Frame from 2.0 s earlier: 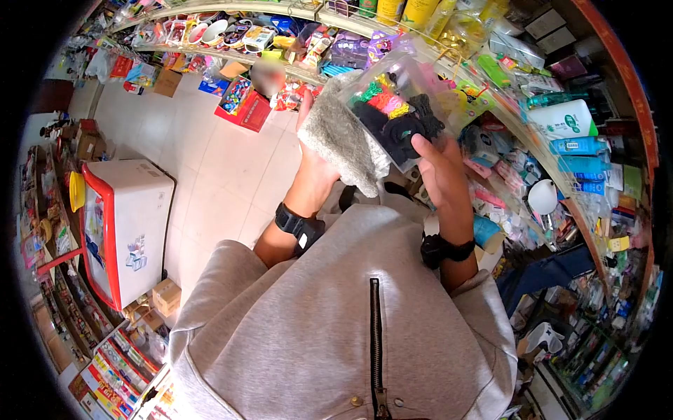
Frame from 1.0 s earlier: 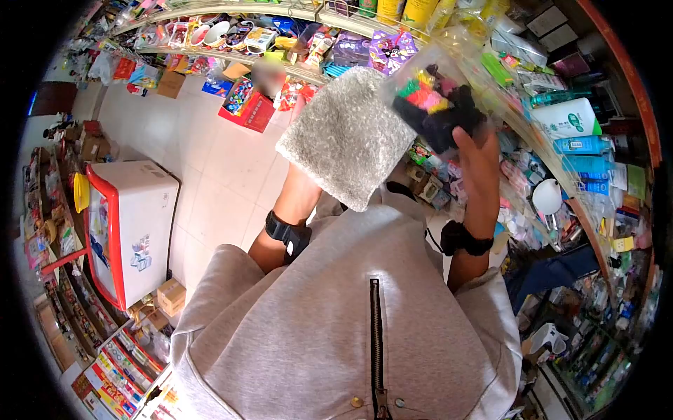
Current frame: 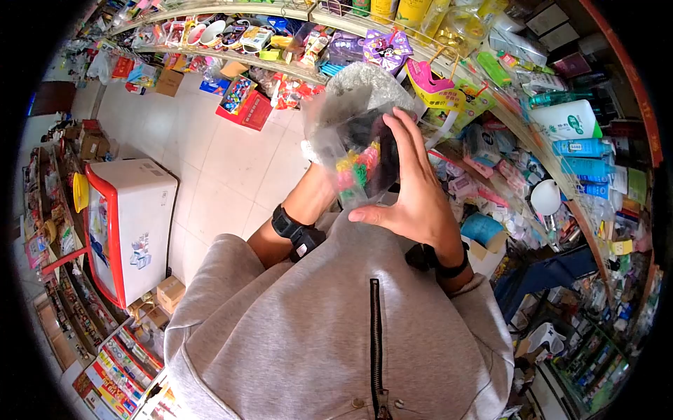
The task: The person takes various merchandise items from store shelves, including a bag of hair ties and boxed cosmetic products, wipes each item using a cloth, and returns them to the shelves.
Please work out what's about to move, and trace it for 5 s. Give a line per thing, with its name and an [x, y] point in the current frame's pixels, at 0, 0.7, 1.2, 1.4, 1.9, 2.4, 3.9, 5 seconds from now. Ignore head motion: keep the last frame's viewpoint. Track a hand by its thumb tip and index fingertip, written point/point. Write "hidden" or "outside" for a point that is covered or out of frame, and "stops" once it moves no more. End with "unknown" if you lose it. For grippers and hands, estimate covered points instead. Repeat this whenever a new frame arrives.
gray cleaning cloth: [360, 86] [332, 154] [333, 166] [335, 169] [334, 162] [348, 171] [339, 181] [341, 172]
clear bag of hair ties: [357, 149] [401, 183] [392, 193] [387, 192] [380, 187] [393, 197] [391, 198] [407, 190]
left hand: [339, 110]/[372, 114] [312, 112]/[340, 112] [338, 138]/[355, 138] [360, 145]/[368, 134] [356, 145]/[363, 130] [380, 162]/[376, 127] [362, 188]/[363, 154] [359, 180]/[359, 142]
right hand: [352, 209]/[392, 116] [418, 226]/[405, 155] [409, 234]/[392, 165] [405, 234]/[389, 166] [400, 236]/[378, 174] [387, 149]/[390, 147] [400, 149]/[398, 154] [417, 166]/[419, 143]

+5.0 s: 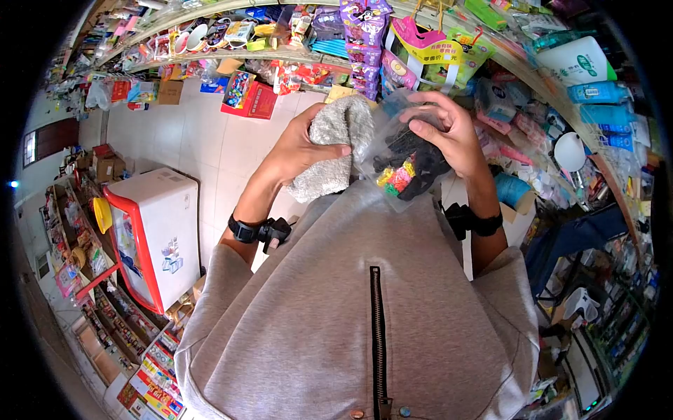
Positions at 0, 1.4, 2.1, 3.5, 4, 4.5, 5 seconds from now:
gray cleaning cloth: [331, 147] [315, 87] [345, 109] [308, 106] [297, 116] [335, 108] [351, 121]
clear bag of hair ties: [405, 155] [400, 155] [397, 176] [409, 165] [409, 157] [409, 169] [397, 184]
left hand: [350, 152]/[346, 111] [306, 68]/[306, 44] [355, 118]/[351, 63] [263, 90]/[278, 76] [250, 108]/[263, 95] [310, 88]/[330, 75] [364, 136]/[361, 82]
right hand: [411, 126]/[410, 101] [409, 144]/[411, 93] [370, 143]/[374, 116] [400, 137]/[411, 114] [404, 125]/[407, 96] [399, 161]/[386, 106] [375, 169]/[372, 119]

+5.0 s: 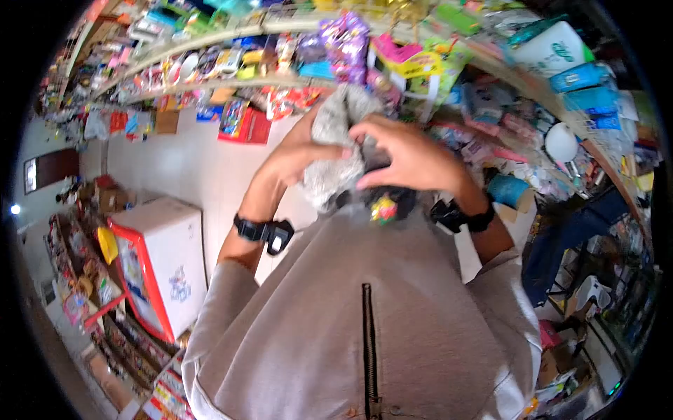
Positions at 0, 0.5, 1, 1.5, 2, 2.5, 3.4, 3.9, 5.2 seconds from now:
gray cleaning cloth: [336, 142] [327, 142] [304, 174] [297, 175] [288, 169] [300, 162] [329, 104] [352, 107] [334, 120]
clear bag of hair ties: [387, 197] [394, 182] [493, 51] outside outside outside outside outside hidden
tall silver cosmetic box: hidden outside outside outside hidden hidden [448, 39] [381, 76] [351, 104]
left hand: [349, 155]/[343, 103] [321, 143]/[319, 105] [288, 169]/[291, 150] [281, 169]/[282, 148] [274, 164]/[275, 144] [285, 155]/[286, 136] [292, 81]/[333, 68] [327, 65]/[366, 60] [306, 81]/[346, 72]
right hand: [362, 185]/[355, 138] [379, 173]/[378, 128] [515, 51]/[549, 42] outside outside outside [503, 17]/[492, 17] [384, 58]/[392, 35] [352, 122]/[365, 87]

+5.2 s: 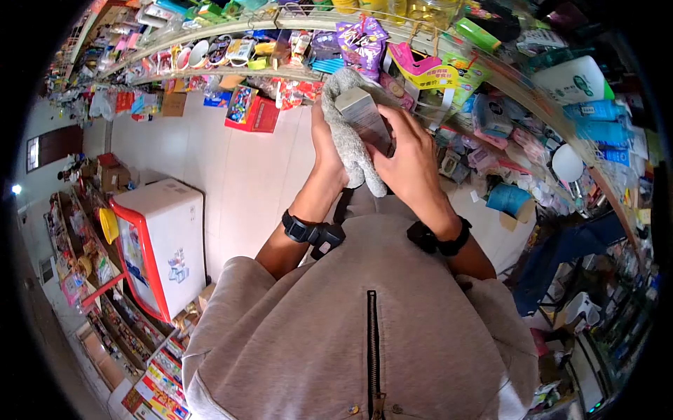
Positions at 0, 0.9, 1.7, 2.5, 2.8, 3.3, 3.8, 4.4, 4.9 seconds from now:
gray cleaning cloth: [347, 136] [288, 143] [237, 148] [210, 132] [213, 138] [222, 132] [240, 138] [242, 134] [245, 126]
tall silver cosmetic box: [365, 121] [300, 139] [233, 120] [213, 134] [214, 132] [224, 130] [238, 121] [267, 130] [259, 129]
left hand: [321, 95]/[363, 87] [274, 99]/[306, 96] [229, 109]/[253, 103] [203, 108]/[218, 97] [198, 114]/[218, 104] [201, 111]/[217, 105] [225, 117]/[235, 117] [222, 126]/[250, 107] [224, 110]/[247, 96]
right hand: [365, 144]/[381, 109] [296, 136]/[300, 111] [235, 141]/[248, 113] [213, 141]/[227, 123] [221, 141]/[225, 119] [223, 146]/[232, 124] [241, 126]/[252, 114] [288, 131]/[293, 116] [275, 122]/[278, 112]

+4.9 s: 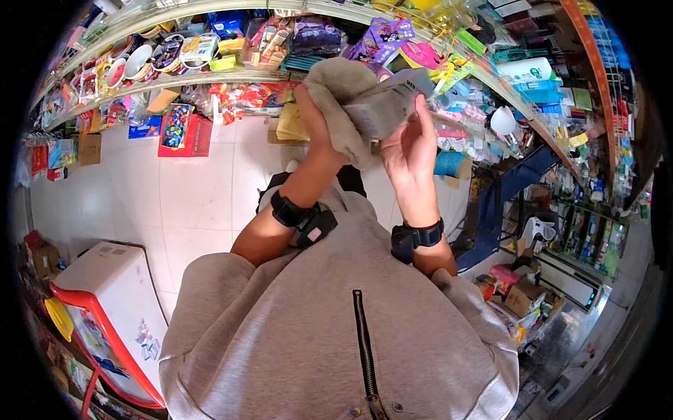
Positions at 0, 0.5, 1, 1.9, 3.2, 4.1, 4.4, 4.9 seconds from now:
gray cleaning cloth: [336, 103] [322, 109] [317, 109] [301, 113] [317, 109] [332, 108] [338, 75] [336, 101]
tall silver cosmetic box: [389, 103] [393, 105] [361, 118] [348, 157] [369, 126] [370, 141] [400, 179] [361, 173]
left hand: [303, 81]/[335, 68] [298, 85]/[329, 75] [273, 82]/[302, 72] [296, 102]/[293, 83] [311, 105]/[292, 73] [331, 101]/[340, 90] [297, 66]/[320, 50] [328, 92]/[327, 61]
right hand: [423, 96]/[406, 88] [395, 102]/[417, 110] [359, 137]/[382, 103] [362, 180]/[351, 138] [384, 121]/[372, 96] [393, 123]/[373, 108] [427, 183]/[378, 133] [368, 188]/[351, 139]

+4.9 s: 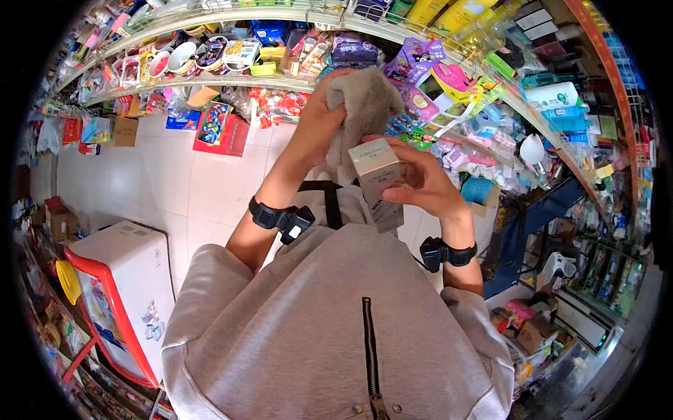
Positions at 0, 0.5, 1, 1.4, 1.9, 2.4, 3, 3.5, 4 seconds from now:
gray cleaning cloth: [363, 113] [357, 103] [310, 121] [294, 126] [303, 130] [310, 138] [358, 144] [359, 127] [363, 122]
tall silver cosmetic box: [379, 183] [397, 174] [386, 160] [398, 153] [405, 156] [392, 147] [386, 165] [392, 152] [422, 155]
left hand: [356, 105]/[357, 76] [336, 111]/[358, 80] [265, 82]/[287, 82] [213, 103]/[261, 77] [287, 130]/[309, 121] [290, 147]/[315, 144] [344, 96]/[356, 100] [362, 105]/[374, 117] [358, 100]/[369, 101]
right hand: [384, 197]/[373, 150] [401, 194]/[391, 144] [393, 168]/[383, 124] [426, 135]/[389, 106] [420, 133]/[395, 119] [398, 167]/[401, 130] [390, 176]/[381, 143] [404, 169]/[402, 137] [408, 175]/[428, 133]

